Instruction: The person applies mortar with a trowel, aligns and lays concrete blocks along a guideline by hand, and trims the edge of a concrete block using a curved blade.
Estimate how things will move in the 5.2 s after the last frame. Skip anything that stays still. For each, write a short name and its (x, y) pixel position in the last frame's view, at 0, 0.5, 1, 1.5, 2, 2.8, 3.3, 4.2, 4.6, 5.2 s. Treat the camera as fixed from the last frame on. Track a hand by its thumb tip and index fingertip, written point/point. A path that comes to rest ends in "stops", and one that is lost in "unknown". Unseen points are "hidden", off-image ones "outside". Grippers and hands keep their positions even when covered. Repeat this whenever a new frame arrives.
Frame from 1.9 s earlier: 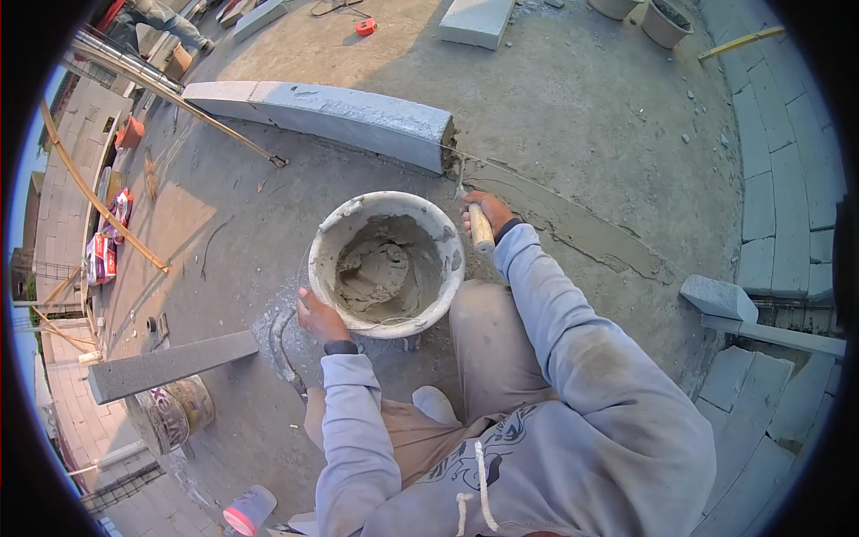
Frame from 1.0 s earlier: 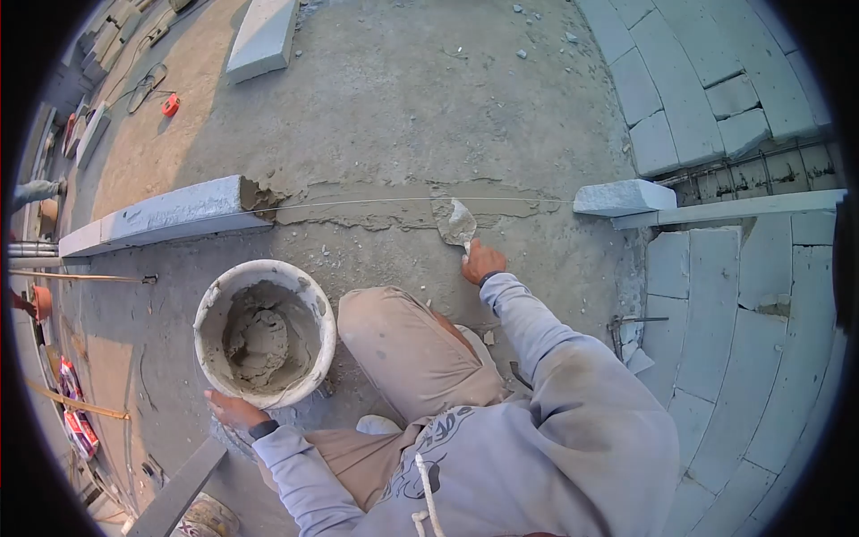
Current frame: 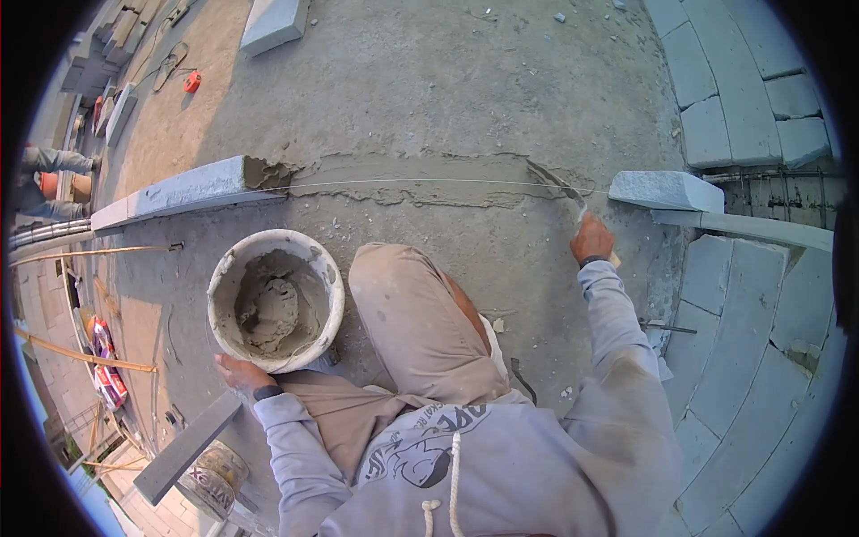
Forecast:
white mortar bucket: (277, 301) (265, 305) (247, 328) (237, 329) (504, 312) (605, 321) stops
trowel with wooden handle: (577, 201) (532, 202) (240, 319) (236, 304) (544, 280) hidden hidden hidden hidden hidden
long gray concrete block: (185, 448) (185, 448) (185, 448) (185, 448) (185, 448) (185, 448) (198, 458) (223, 430) (240, 413) (243, 371)
left hand: (216, 355)/(219, 356) (208, 350)/(221, 347) (199, 365)/(210, 354) (195, 384)/(204, 364) (305, 507)/(310, 494) (200, 508)/(214, 505) (196, 521)/(211, 518) (194, 469)/(195, 449) (212, 455)/(213, 434) (224, 450)/(242, 437)
right hand: (582, 233)/(586, 224) (532, 248)/(540, 230) (247, 335)/(232, 317) (242, 369)/(256, 375) (515, 365)/(519, 368) (258, 406)/(269, 381) (157, 499)/(139, 487) (155, 507)/(150, 475) (186, 490)/(179, 456) (194, 429)/(176, 400)

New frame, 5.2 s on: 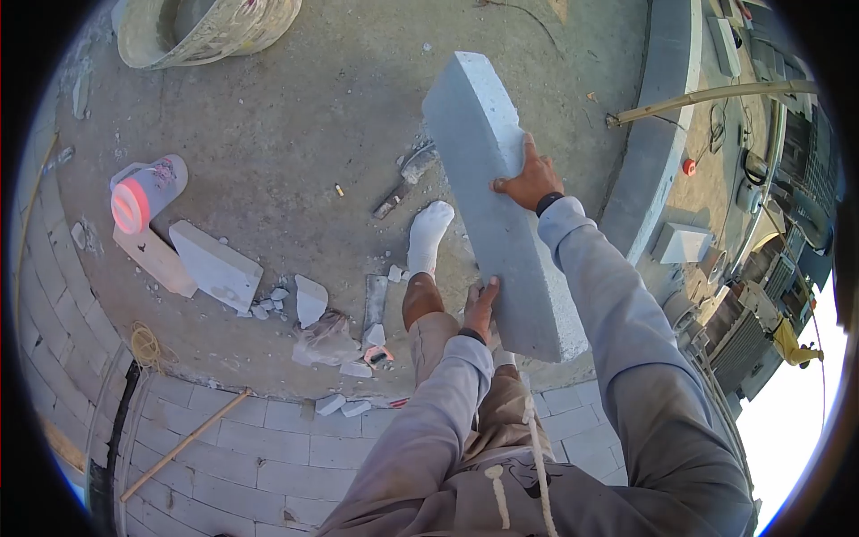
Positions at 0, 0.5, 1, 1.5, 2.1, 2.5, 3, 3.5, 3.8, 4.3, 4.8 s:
long gray concrete block: (499, 201) (608, 264) (612, 365) (605, 372) (614, 394) (597, 395) (610, 400) (619, 367) (604, 334) (592, 312) (594, 308)
left hand: (491, 277)/(489, 279) (592, 276)/(587, 263) (634, 370)/(613, 355) (630, 376)/(601, 363) (619, 359)/(607, 360) (583, 368)/(565, 369) (589, 386)/(570, 382) (570, 352)/(552, 340) (608, 319)/(601, 303) (630, 302)/(629, 288) (628, 303)/(629, 291)
right hand: (497, 185)/(530, 136) (646, 347)/(683, 296) (640, 400)/(652, 373) (628, 405)/(638, 380) (634, 415)/(645, 406) (624, 413)/(629, 406) (625, 420)/(635, 412) (612, 388)/(639, 381) (593, 361)/(618, 353) (578, 339)/(601, 330) (577, 333)/(601, 324)

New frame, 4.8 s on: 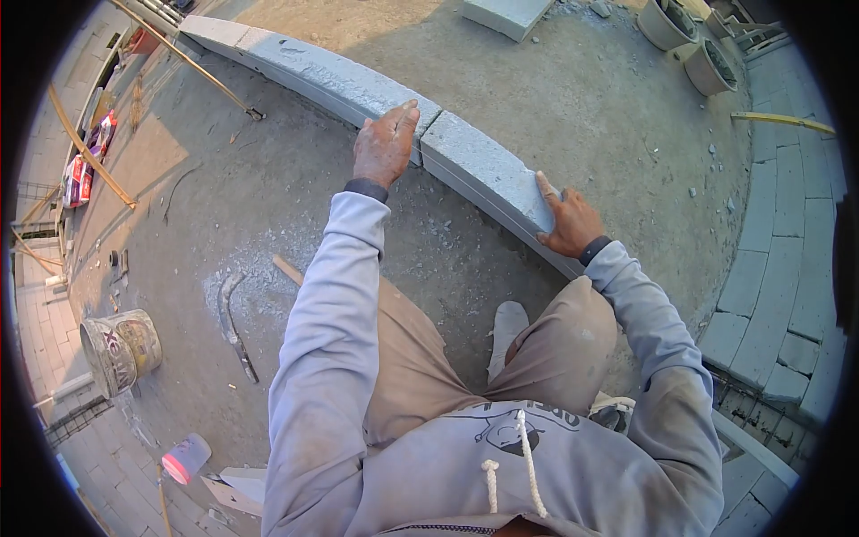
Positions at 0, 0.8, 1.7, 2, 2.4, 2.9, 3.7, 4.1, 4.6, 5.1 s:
long gray concrete block: (499, 181) (588, 241) (589, 265) (588, 265) (589, 270) (569, 252) (562, 253) (565, 251) (577, 259) (575, 256)
left hand: (415, 111)/(411, 104) (445, 134)/(447, 114) (451, 114)/(444, 111) (451, 112)/(445, 111) (451, 113)/(447, 112) (456, 118)/(450, 118) (457, 119)/(451, 119) (460, 119)/(455, 121) (454, 117)/(451, 116) (452, 117)/(448, 115)
right hand: (544, 235)/(542, 174) (612, 215)/(629, 184) (612, 316)/(639, 299) (613, 316)/(636, 300) (611, 319)/(634, 304) (620, 313)/(625, 305) (620, 315)/(628, 307) (626, 312)/(630, 305) (618, 315)/(629, 304) (616, 318)/(630, 306)

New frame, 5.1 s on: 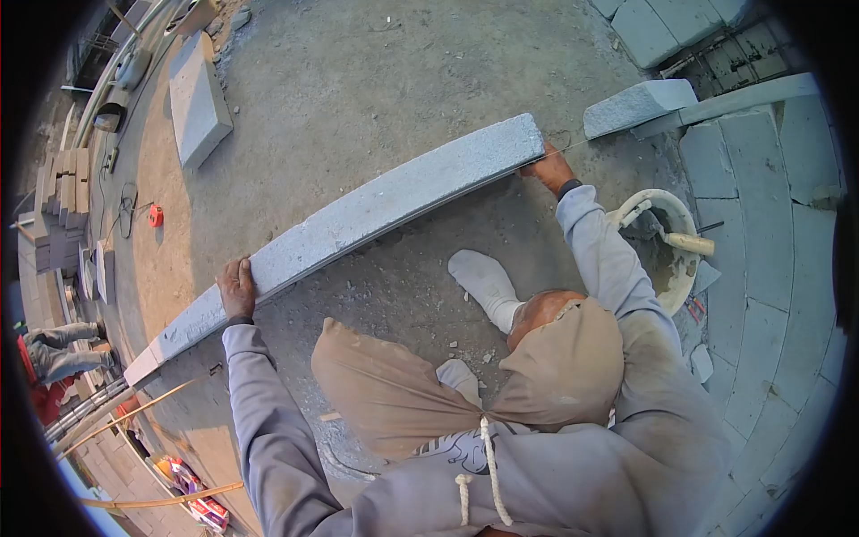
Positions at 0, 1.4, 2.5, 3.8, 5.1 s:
long gray concrete block: (429, 183) (333, 240) (321, 263) (327, 247) (308, 233)
left hand: (245, 262)/(246, 258) (294, 287)/(284, 293) (287, 279)/(296, 278) (286, 276)/(291, 273) (266, 321)/(240, 334)
right hand: (520, 170)/(520, 143) (397, 204)/(368, 177) unknown

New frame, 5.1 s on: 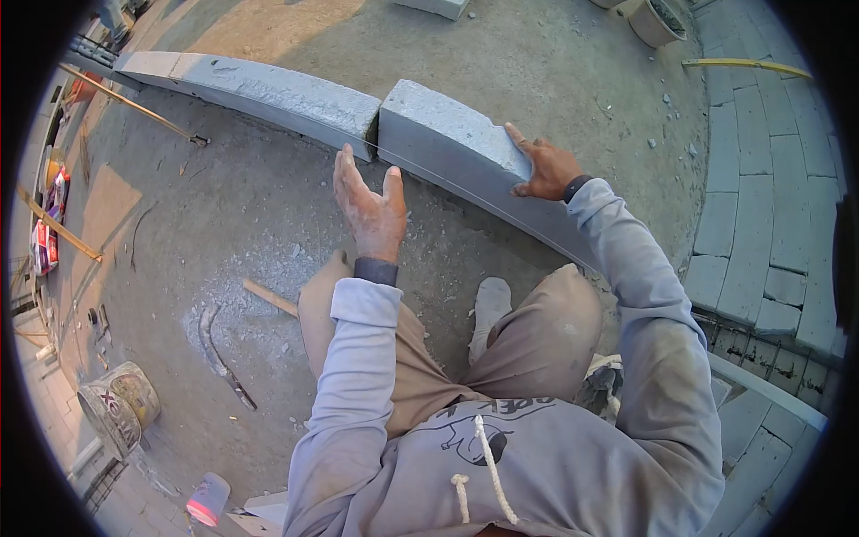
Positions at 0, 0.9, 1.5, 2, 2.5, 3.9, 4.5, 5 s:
trowel with wooden handle: hidden hidden (743, 374) (649, 404) (621, 402) (605, 416) (617, 431) (594, 283)
long gray concrete block: (476, 161) (668, 132) (725, 92) (650, 78) (640, 74) (630, 78) (653, 80) (606, 82)
left hand: (393, 173)/(345, 149) (470, 113)/(398, 66) (739, 18)/outside outside outside outside outside outside
right hand: (519, 192)/(511, 127) (581, 124)/(572, 106) (520, 161)/(508, 142) (642, 428)/(654, 425) (604, 417)/(621, 411) (575, 402)/(565, 407) (586, 443)/(582, 437) (561, 309)/(564, 305)

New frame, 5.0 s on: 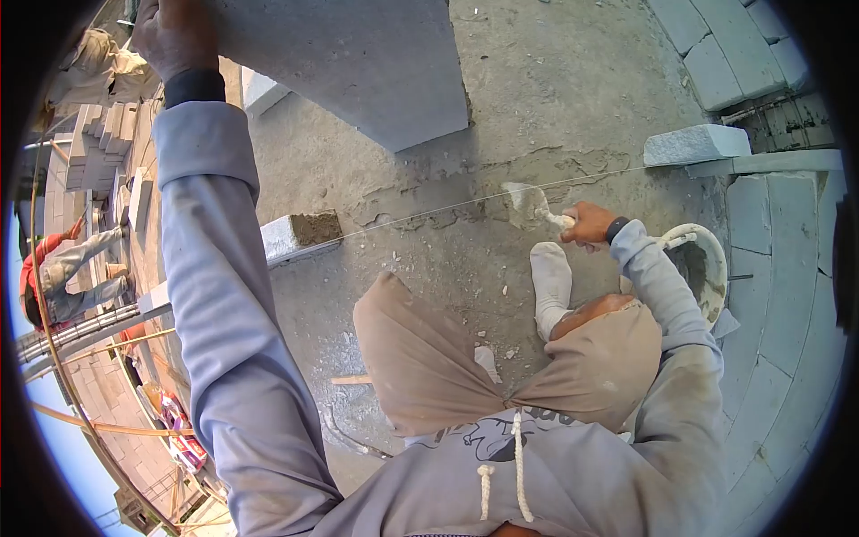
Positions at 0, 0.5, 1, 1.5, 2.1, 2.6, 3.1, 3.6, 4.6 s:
trowel with wooden handle: (542, 211) (590, 167) (579, 199) (569, 221) (582, 219) (501, 228) (452, 201) (465, 189) (700, 300)
long gray concrete block: (349, 56) (342, 55) (343, 39) (350, 29) (339, 46) (347, 61) (347, 69) (343, 61) (335, 35)
left hand: outside (162, 8)/outside outside outside outside (165, 2)/outside (159, 1)/outside outside (166, 21)/(164, 4)
right hand: (565, 238)/(569, 231) (617, 185)/(612, 179) (580, 232)/(591, 225) (555, 244)/(572, 241) (572, 231)/(572, 244) (496, 246)/(513, 247) (473, 221)/(466, 204) (492, 213)/(483, 200) (691, 319)/(696, 316)

